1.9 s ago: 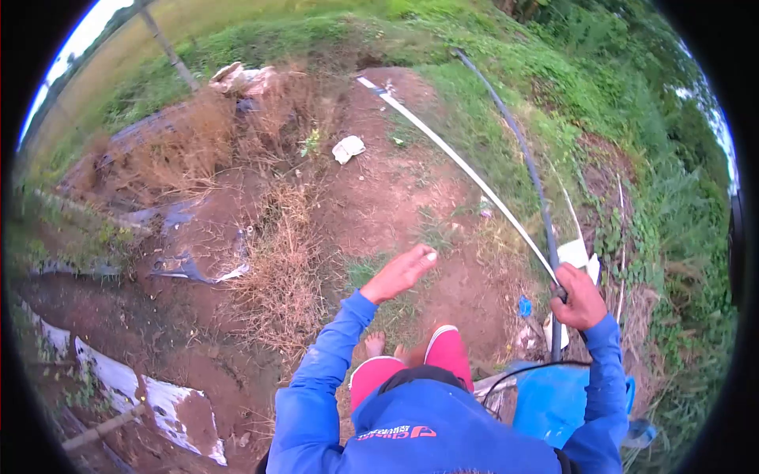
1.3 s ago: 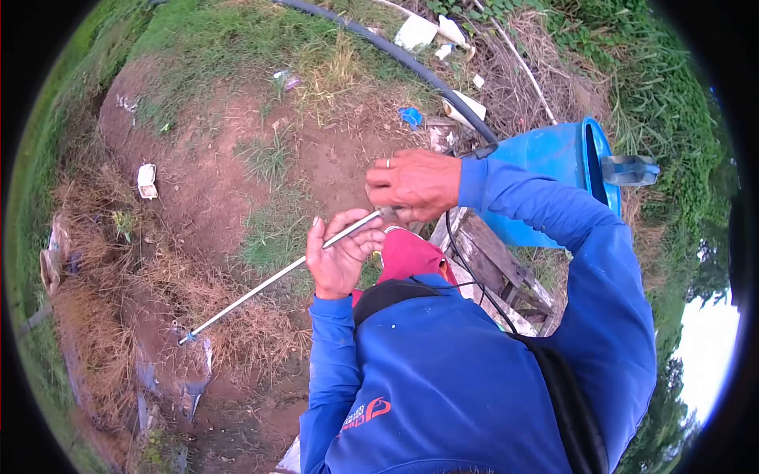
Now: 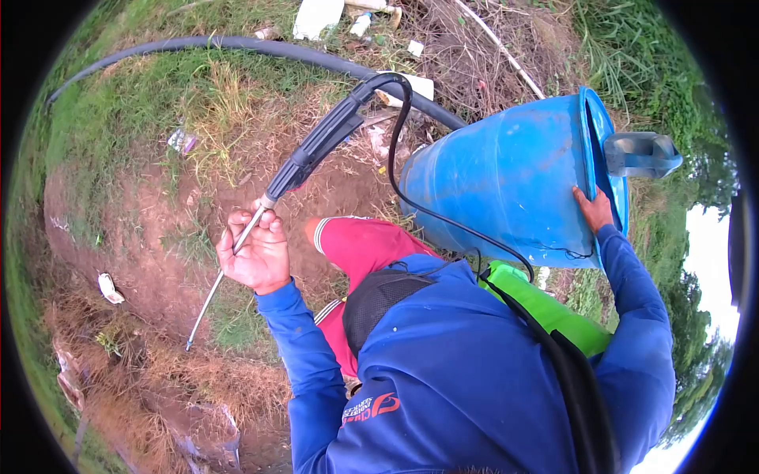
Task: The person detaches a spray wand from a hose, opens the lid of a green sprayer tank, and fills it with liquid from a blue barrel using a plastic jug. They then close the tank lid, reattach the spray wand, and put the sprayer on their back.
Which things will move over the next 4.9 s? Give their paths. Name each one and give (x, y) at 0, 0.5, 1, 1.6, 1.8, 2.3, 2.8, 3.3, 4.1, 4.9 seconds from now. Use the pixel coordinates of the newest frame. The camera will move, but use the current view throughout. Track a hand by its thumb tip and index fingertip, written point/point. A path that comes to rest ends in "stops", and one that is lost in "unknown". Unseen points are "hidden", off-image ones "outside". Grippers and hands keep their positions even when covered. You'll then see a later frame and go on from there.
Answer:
metal spray wand with black handle: (257, 217) (301, 206) (337, 192) (349, 163) (326, 106) (391, 104) (379, 102) (371, 103) (442, 75) hidden
left hand: (220, 235)/(239, 220) (255, 217)/(284, 204) (309, 181)/(339, 179) (354, 140)/(372, 159) (373, 124)/(378, 150) (398, 133)/(390, 148) (385, 132)/(379, 142) (370, 126)/(366, 137) (432, 53)/(426, 63) (586, 389)/(602, 389)
right hand: (575, 189)/(582, 186) (576, 188)/(583, 191) (576, 188)/(587, 190) (576, 188)/(576, 189) (578, 188)/(580, 186) (577, 191)/(584, 185) (615, 129)/(614, 138) (567, 185)/(565, 187) (434, 389)/(429, 373) (570, 434)/(570, 439)

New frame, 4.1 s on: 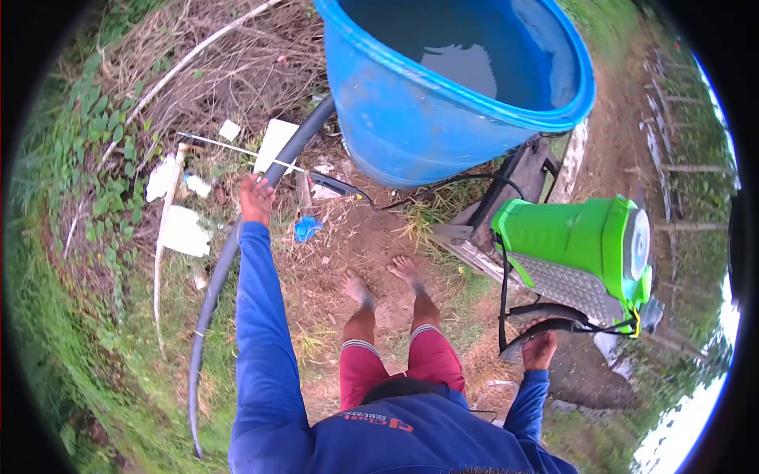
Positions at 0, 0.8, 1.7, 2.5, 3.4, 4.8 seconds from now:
round grey tank lid: (638, 243) (637, 249) (617, 216) (610, 209) (617, 231) (626, 232)
left hand: (248, 177)/(258, 174) (645, 296)/(665, 273) (625, 267)/(651, 239) (645, 243)/(628, 218) (660, 256)/(656, 229) (634, 278)/(661, 248)
right hand: (552, 330)/(541, 321) (658, 314)/(662, 314) (639, 301)/(648, 297) stops

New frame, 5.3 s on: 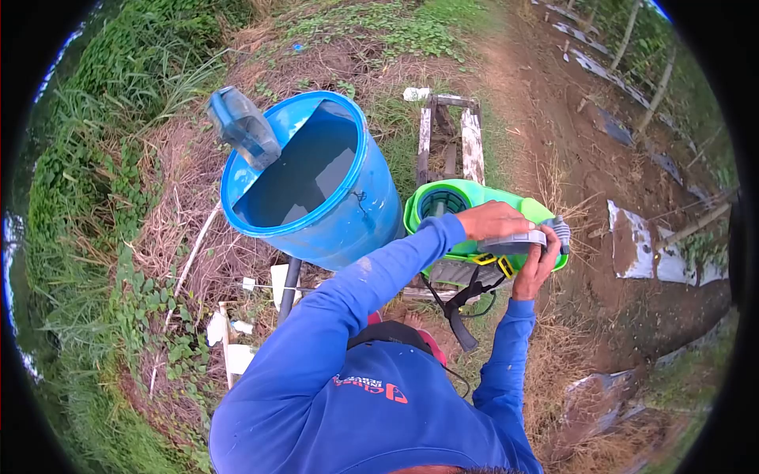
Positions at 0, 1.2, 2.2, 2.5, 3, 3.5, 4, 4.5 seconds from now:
translucent blue plastic jug: (244, 128) (253, 137) (310, 194) (316, 193) (311, 182) (291, 145) (324, 141) (365, 165)
left hand: (528, 231)/(524, 233) (236, 150)/(237, 151) (307, 185)/(300, 184) (311, 189)/(306, 184) (296, 187)/(297, 186) (261, 160)/(264, 157) (271, 145)/(277, 134) (313, 155)/(320, 141)
right hand: (538, 240)/(544, 228) (541, 239)/(545, 242) (538, 238)/(540, 244) stops

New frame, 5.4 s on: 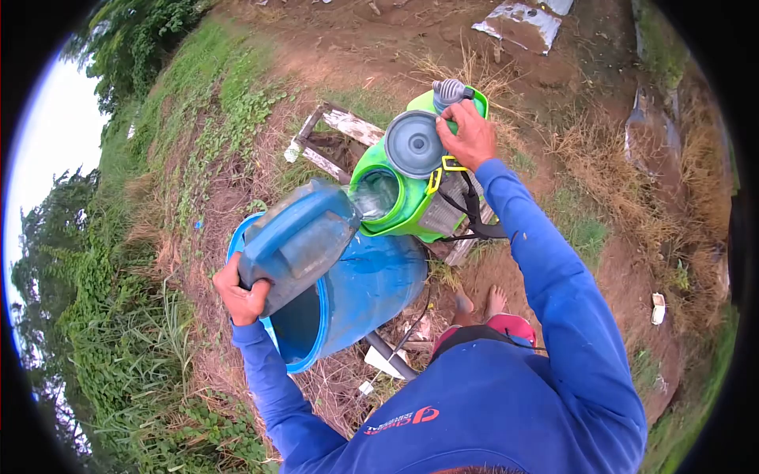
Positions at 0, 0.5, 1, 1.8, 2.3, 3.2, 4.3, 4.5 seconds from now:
translucent blue plastic jug: (299, 243) (302, 239) (304, 235) (291, 226) (294, 215) (275, 233) (302, 300) (304, 294)
left hand: (265, 279)/(253, 270) (264, 274)/(253, 262) (264, 262)/(252, 247) (272, 229)/(262, 209) (285, 200)/(274, 185) (256, 226)/(250, 208) (299, 292)/(293, 292) (303, 283)/(295, 282)

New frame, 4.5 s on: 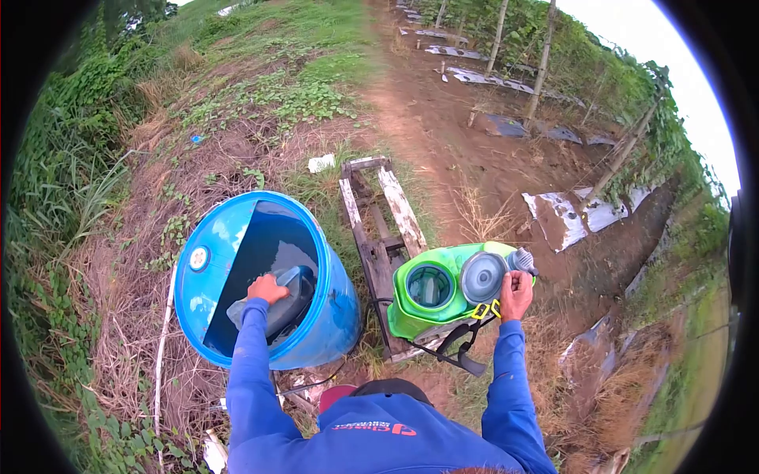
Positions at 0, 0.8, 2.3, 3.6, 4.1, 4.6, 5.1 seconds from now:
translucent blue plastic jug: (275, 302) (268, 282) (386, 288) (416, 292) (435, 293) (449, 289) (459, 276)
left hand: (285, 293)/(274, 285) (251, 294)/(251, 290) (348, 291)/(343, 271) (392, 282)/(390, 262) (422, 283)/(417, 257) (450, 280)/(444, 254) (479, 275)/(471, 252)

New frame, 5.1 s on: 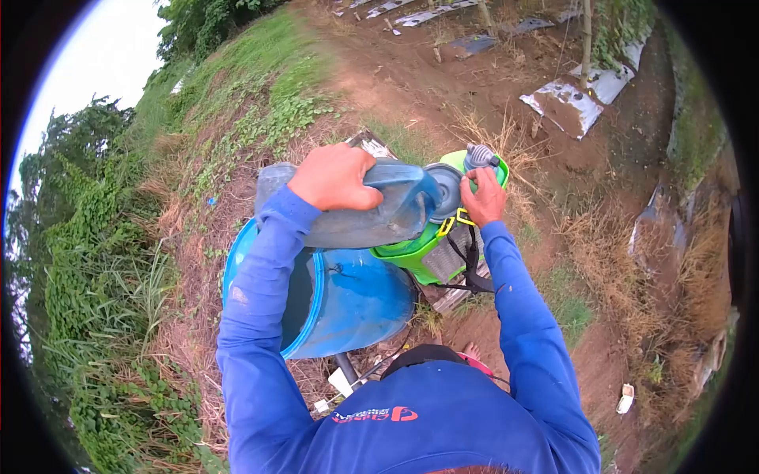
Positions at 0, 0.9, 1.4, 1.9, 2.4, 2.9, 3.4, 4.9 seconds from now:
round grey tank lid: (442, 191) (447, 192) (455, 190) (462, 191) (457, 191) (450, 191) (443, 191) (438, 193)
translucent blue plastic jug: (352, 205) (249, 276) (284, 302) (303, 291) (307, 280) (273, 280) (254, 262) (328, 244)
left hand: (369, 195)/(358, 179) (223, 293)/(227, 293) (283, 292)/(282, 294) (302, 277)/(299, 280) (302, 281)/(301, 281) (264, 296)/(263, 290) (226, 289)/(227, 281) (289, 252)/(289, 233)

